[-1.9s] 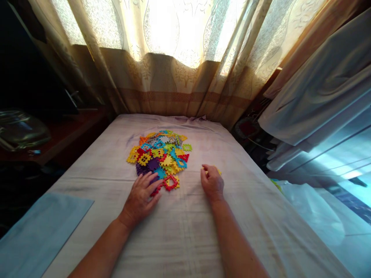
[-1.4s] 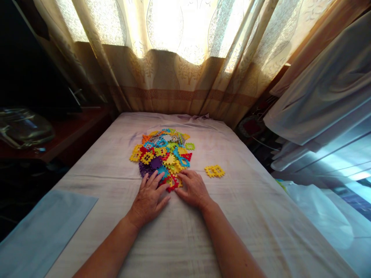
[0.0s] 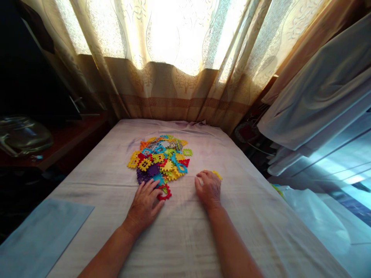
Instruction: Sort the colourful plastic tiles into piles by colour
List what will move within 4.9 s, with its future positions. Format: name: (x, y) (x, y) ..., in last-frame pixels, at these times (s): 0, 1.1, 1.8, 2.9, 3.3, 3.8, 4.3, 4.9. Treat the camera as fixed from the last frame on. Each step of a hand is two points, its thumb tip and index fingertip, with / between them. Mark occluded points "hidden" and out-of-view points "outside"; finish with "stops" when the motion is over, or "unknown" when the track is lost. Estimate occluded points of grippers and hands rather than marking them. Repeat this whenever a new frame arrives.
yellow square tile: (176, 174) (176, 174) (175, 174) (209, 173) (211, 173) (211, 173) (211, 173) hidden
yellow toothed tile: hidden (170, 175) (170, 175) (170, 175) (170, 175) (169, 175) (177, 179) (217, 175)
right hand: (197, 178)/(196, 177) (180, 177)/(179, 177) (180, 175)/(179, 176) (215, 170)/(212, 169) (175, 180)/(172, 175) (171, 183)/(170, 175) (177, 184)/(178, 177) (217, 176)/(223, 173)

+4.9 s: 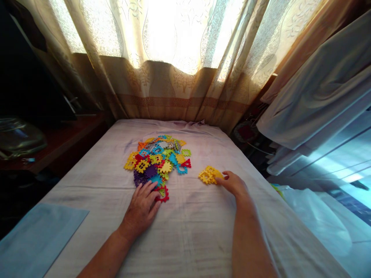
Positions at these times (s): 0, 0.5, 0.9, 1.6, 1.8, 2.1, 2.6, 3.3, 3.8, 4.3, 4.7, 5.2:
pale yellow toothed tile: (166, 166) (166, 166) (166, 166) (163, 167) (165, 168) (174, 168) (213, 173) (213, 174) (213, 174) hidden hidden hidden
solid yellow square tile: hidden hidden hidden (183, 159) (183, 159) (183, 159) (183, 159) (183, 159) (197, 165) (215, 172) (217, 183) (216, 184)
right hand: (216, 177)/(222, 174) (198, 170)/(198, 168) (169, 183)/(167, 176) (165, 176)/(166, 167) (165, 175)/(166, 167) (175, 174)/(177, 165) (211, 175)/(214, 169) (186, 167)/(187, 161) (182, 159)/(182, 161) (217, 168)/(214, 166) (216, 180)/(212, 178) (217, 173)/(214, 174)

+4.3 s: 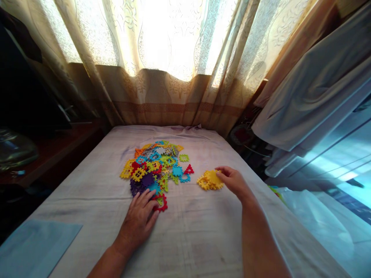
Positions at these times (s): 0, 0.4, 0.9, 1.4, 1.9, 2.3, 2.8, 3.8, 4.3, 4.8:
solid yellow square tile: (213, 178) (215, 189) stops
yellow lattice tile: (153, 166) (153, 166) (153, 166) (153, 166) (160, 172) (166, 177) (165, 178) (210, 176) (203, 178) hidden
yellow lattice tile: (139, 175) (139, 175) (139, 175) (139, 175) (139, 175) (131, 182) stops
yellow lattice tile: (126, 171) (126, 171) (126, 171) (126, 171) (126, 171) (120, 179) stops
left hand: (156, 211)/(158, 207) (156, 211)/(158, 207) (155, 211)/(158, 208) (145, 207)/(151, 203) (137, 184)/(136, 174) (125, 190)/(129, 184) (116, 184)/(118, 179) (120, 183)/(121, 179) (126, 185)/(126, 181) (130, 186)/(130, 183)
right hand: (215, 174)/(212, 172) (215, 185)/(211, 184) (216, 179)/(213, 179) (183, 183)/(179, 182) (143, 182)/(143, 172) (172, 173)/(169, 174) (164, 184)/(165, 173) (214, 170)/(212, 172) (207, 168)/(206, 169) (186, 170)/(184, 169)

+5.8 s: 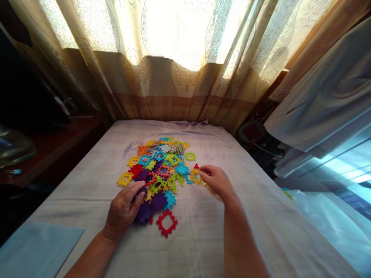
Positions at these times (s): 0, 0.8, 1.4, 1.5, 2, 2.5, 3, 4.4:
yellow lattice tile: (197, 177) (213, 179) (213, 180) (213, 180) hidden hidden hidden hidden
yellow lattice tile: (125, 179) (126, 180) (158, 190) (158, 192) (215, 181) stops
solid blue square tile: (169, 200) (169, 200) (169, 200) (169, 200) (169, 200) (169, 200) (169, 200) (151, 185)
purple frame tile: hidden hidden hidden hidden (133, 190) (132, 192) (132, 193) (106, 195)
left hand: (142, 194)/(144, 184) (125, 185)/(123, 176) (154, 201)/(152, 182) (155, 202)/(153, 183) (150, 198)/(151, 182) (152, 202)/(155, 188) (160, 222)/(169, 205) (142, 194)/(146, 187)
right hand: (199, 174)/(195, 173) (220, 172)/(218, 173) (164, 185)/(162, 182) (163, 189)/(159, 187) (219, 177)/(215, 176) (219, 171)/(220, 168) (171, 182)/(172, 172) (183, 190)/(179, 179)

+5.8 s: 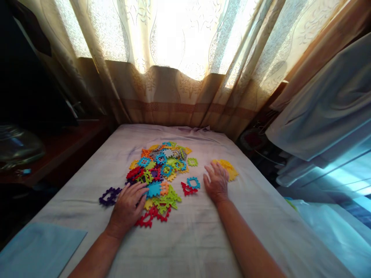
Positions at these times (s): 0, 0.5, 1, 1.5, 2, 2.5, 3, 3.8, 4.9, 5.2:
lime green triangle tile: (173, 197) (173, 197) (173, 197) (172, 202) (206, 195) (215, 198) (216, 202) stops
lime green cut-out tile: hidden hidden hidden hidden (167, 203) (167, 203) (167, 203) (167, 201) (211, 189) (208, 190)
red triangle tile: (188, 189) (188, 189) (188, 189) (188, 189) (188, 189) (188, 189) (176, 189) stops
blue square frame tile: (193, 183) (193, 183) (193, 183) (193, 183) (193, 183) (193, 183) (178, 181) stops
left hand: (145, 196)/(149, 191) (136, 204)/(144, 198) (110, 218)/(118, 209) (118, 219)/(125, 210) (119, 218)/(125, 209) (122, 215)/(127, 207) stops
right hand: (206, 174)/(205, 167) (181, 202)/(179, 192) (179, 207)/(177, 202) (181, 206)/(179, 205) (213, 198)/(208, 195) (221, 195)/(218, 190) (183, 191)/(183, 181) (171, 206)/(170, 207) (222, 189)/(221, 191) (210, 189)/(208, 190)

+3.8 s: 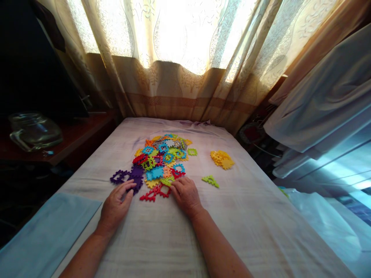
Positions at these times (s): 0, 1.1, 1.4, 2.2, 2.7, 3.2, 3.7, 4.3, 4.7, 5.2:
lime green cut-out tile: (168, 181) (208, 174) (205, 174) (206, 173) (206, 173) (206, 173) (206, 173) (206, 173) hidden hidden
lime green triangle tile: hidden (171, 181) (171, 181) (173, 179) (208, 178) (209, 179) stops
lime green square tile: (149, 164) (149, 164) (149, 164) (149, 164) (149, 164) (149, 164) (149, 164) (150, 163) (172, 159) (215, 174)
left hand: (132, 190)/(135, 185) (132, 191)/(135, 186) (132, 191)/(135, 186) (133, 191)/(136, 186) (133, 191)/(135, 187) (132, 191)/(136, 186) (130, 180)/(132, 174) stops
right hand: (172, 186)/(171, 187) (218, 175)/(217, 177) (207, 173)/(205, 175) (179, 185)/(179, 182) (212, 176)/(213, 175) (214, 175)/(214, 176) (176, 175)/(174, 176) (155, 165)/(154, 165) (178, 161)/(177, 162) (221, 169)/(217, 170)

